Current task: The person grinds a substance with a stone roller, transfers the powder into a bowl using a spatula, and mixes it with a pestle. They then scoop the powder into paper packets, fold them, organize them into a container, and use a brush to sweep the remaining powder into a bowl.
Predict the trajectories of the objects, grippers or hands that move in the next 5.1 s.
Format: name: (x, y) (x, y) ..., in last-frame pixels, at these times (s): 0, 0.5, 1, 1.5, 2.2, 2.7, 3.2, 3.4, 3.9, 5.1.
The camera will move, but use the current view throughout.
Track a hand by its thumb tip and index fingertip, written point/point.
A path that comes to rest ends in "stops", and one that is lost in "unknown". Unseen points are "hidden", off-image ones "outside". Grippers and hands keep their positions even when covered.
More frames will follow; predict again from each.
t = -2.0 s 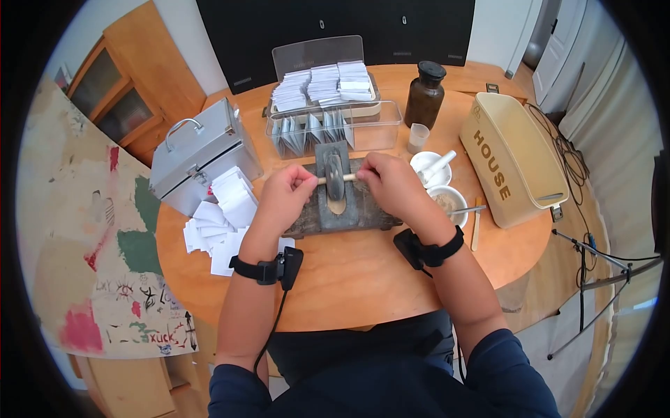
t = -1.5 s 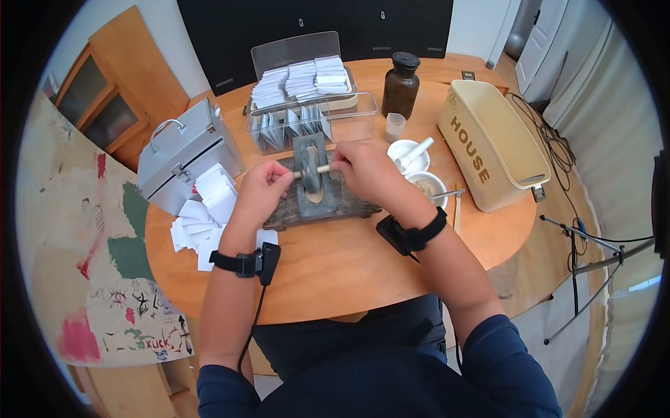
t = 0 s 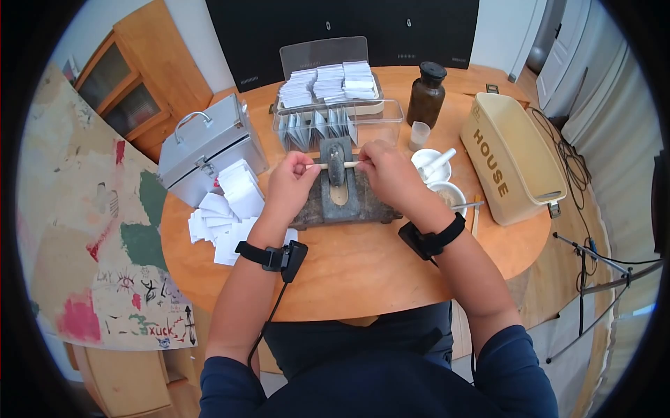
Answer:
left hand: (315, 165)/(311, 168) (316, 166)/(310, 171) (318, 162)/(309, 172) (316, 172)/(308, 186) (317, 170)/(310, 185) (318, 165)/(311, 179) (317, 163)/(313, 180) (319, 167)/(314, 182) (318, 158)/(315, 171) (317, 166)/(309, 180)

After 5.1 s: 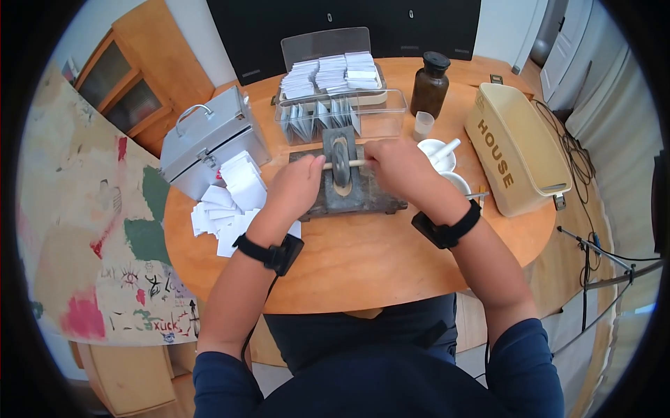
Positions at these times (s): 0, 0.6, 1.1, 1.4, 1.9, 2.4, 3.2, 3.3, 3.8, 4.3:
stone roller wheel with wooden axle: (341, 164) (340, 173) (340, 164) (341, 168) (339, 164) (338, 156) (335, 155) (335, 155) (326, 150) (322, 158)
left hand: (320, 156)/(312, 171) (320, 168)/(314, 183) (321, 159)/(314, 173) (321, 159)/(314, 172) (319, 157)/(314, 170) (316, 153)/(314, 162) (338, 177)/(330, 135) (339, 177)/(331, 133) (331, 174)/(318, 132) (325, 179)/(310, 144)
right hand: (370, 163)/(374, 162) (373, 170)/(375, 169) (373, 164)/(375, 166) (372, 168)/(375, 167) (370, 161)/(372, 162) (366, 155)/(370, 153) (357, 147)/(358, 142) (356, 149)/(356, 144) (346, 142)/(345, 135) (331, 144)/(327, 139)

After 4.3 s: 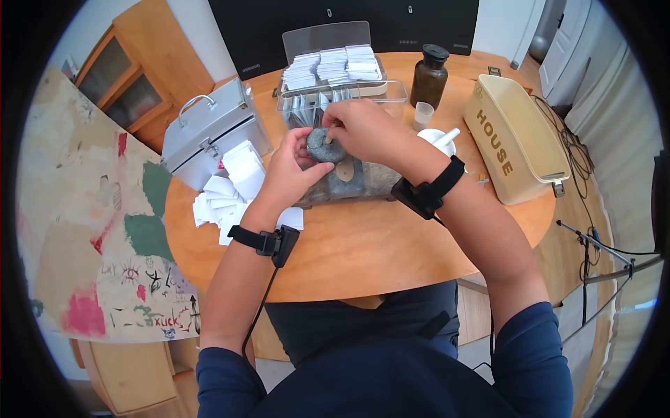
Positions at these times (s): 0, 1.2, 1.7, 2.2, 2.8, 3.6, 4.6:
stone roller wheel with wooden axle: (325, 145) (296, 154) (308, 160) stops
flat wooden stick: (482, 191) (482, 191) (482, 191) (482, 191) (482, 191) (478, 197) (493, 207)
left hand: (328, 166)/(313, 132) (309, 172)/(291, 129) (312, 178)/(303, 139) (310, 170)/(292, 136) (250, 163)/(261, 167) (253, 167)/(266, 172) (256, 167)/(269, 171)
right hand: (334, 131)/(330, 126) (303, 141)/(297, 138) (328, 145)/(320, 137) (423, 139)/(422, 129) (485, 189)/(489, 188) (477, 213)/(488, 218) (497, 217)/(501, 221)

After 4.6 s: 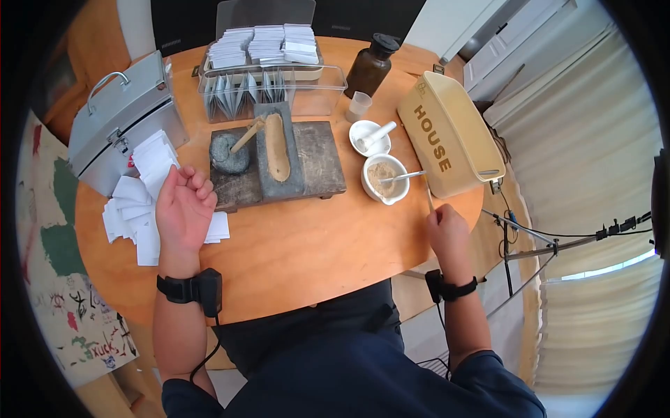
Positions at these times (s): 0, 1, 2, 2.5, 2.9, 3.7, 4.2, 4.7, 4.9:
thin metal spatula: (402, 177) (399, 168) (293, 120) (291, 130) (295, 138) (288, 114) (287, 121) (286, 136) (284, 124)
flat wooden stick: (430, 203) (407, 190) hidden hidden hidden hidden hidden hidden hidden
right hand: (434, 212)/(438, 216) (423, 172)/(423, 167) (313, 129)/(307, 122) (306, 141)/(301, 134) (311, 149)/(308, 144) (306, 134)/(305, 125) (305, 135)/(303, 129) (299, 139)/(294, 134) (310, 136)/(301, 130)

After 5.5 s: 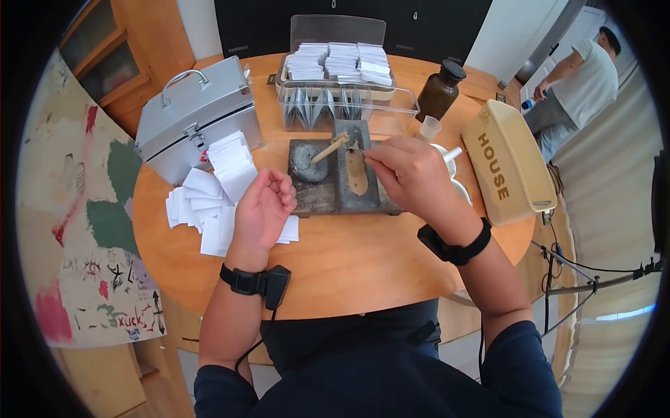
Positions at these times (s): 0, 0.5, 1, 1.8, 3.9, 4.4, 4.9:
thin metal spatula: (362, 150) (367, 148) (369, 145) (364, 137) (373, 129) (367, 139) (366, 153)
right hand: (377, 157)/(375, 154) (379, 150)/(378, 145) (384, 147)/(383, 143) (389, 151)/(378, 143) (381, 135)/(376, 128) (380, 150)/(379, 143) (377, 161)/(374, 152)

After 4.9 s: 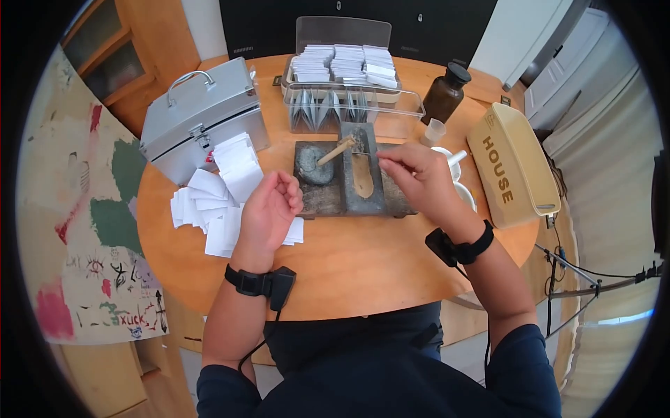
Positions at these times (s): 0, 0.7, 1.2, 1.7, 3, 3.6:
thin metal spatula: (372, 156) (393, 173) (393, 157) (387, 162) (377, 149) (372, 155)
right hand: (383, 164)/(380, 155) (411, 155)/(399, 161) (403, 143)/(392, 148) (398, 143)/(388, 149) (379, 132)/(376, 139) (372, 134)/(370, 142)

